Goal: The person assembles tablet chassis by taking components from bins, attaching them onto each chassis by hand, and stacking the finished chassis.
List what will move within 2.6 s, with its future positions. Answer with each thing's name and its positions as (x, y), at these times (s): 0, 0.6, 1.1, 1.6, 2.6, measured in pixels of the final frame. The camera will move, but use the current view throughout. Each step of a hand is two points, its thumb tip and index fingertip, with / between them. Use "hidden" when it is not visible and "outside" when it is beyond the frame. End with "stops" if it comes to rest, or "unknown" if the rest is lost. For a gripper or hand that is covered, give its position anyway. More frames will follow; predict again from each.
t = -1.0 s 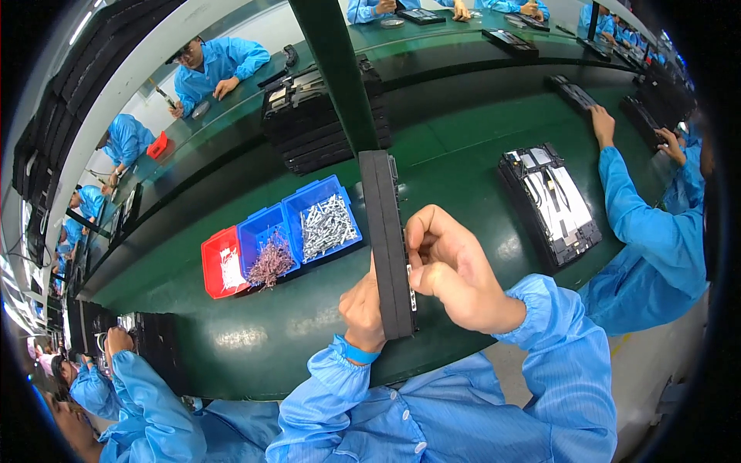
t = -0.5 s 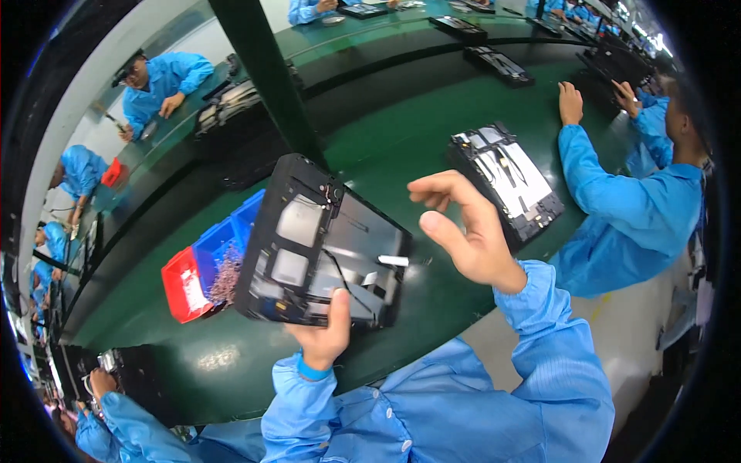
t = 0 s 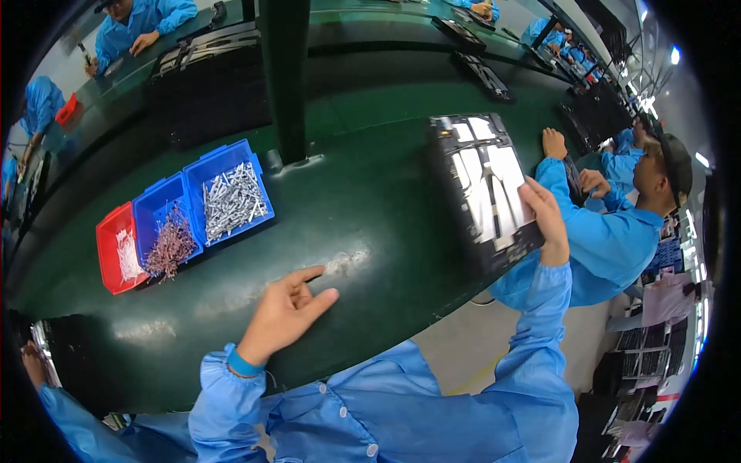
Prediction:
black tablet chassis: (486, 188) (495, 179) (475, 173) stops
left hand: (333, 295)/(323, 272) (315, 292)/(313, 281) (313, 291)/(310, 279) (194, 272)/(182, 260) (285, 259)/(288, 248)
right hand: (522, 186)/(510, 175) (525, 176)/(518, 171) (469, 186)/(469, 176) (320, 190)/(333, 203) (305, 240)/(296, 237)

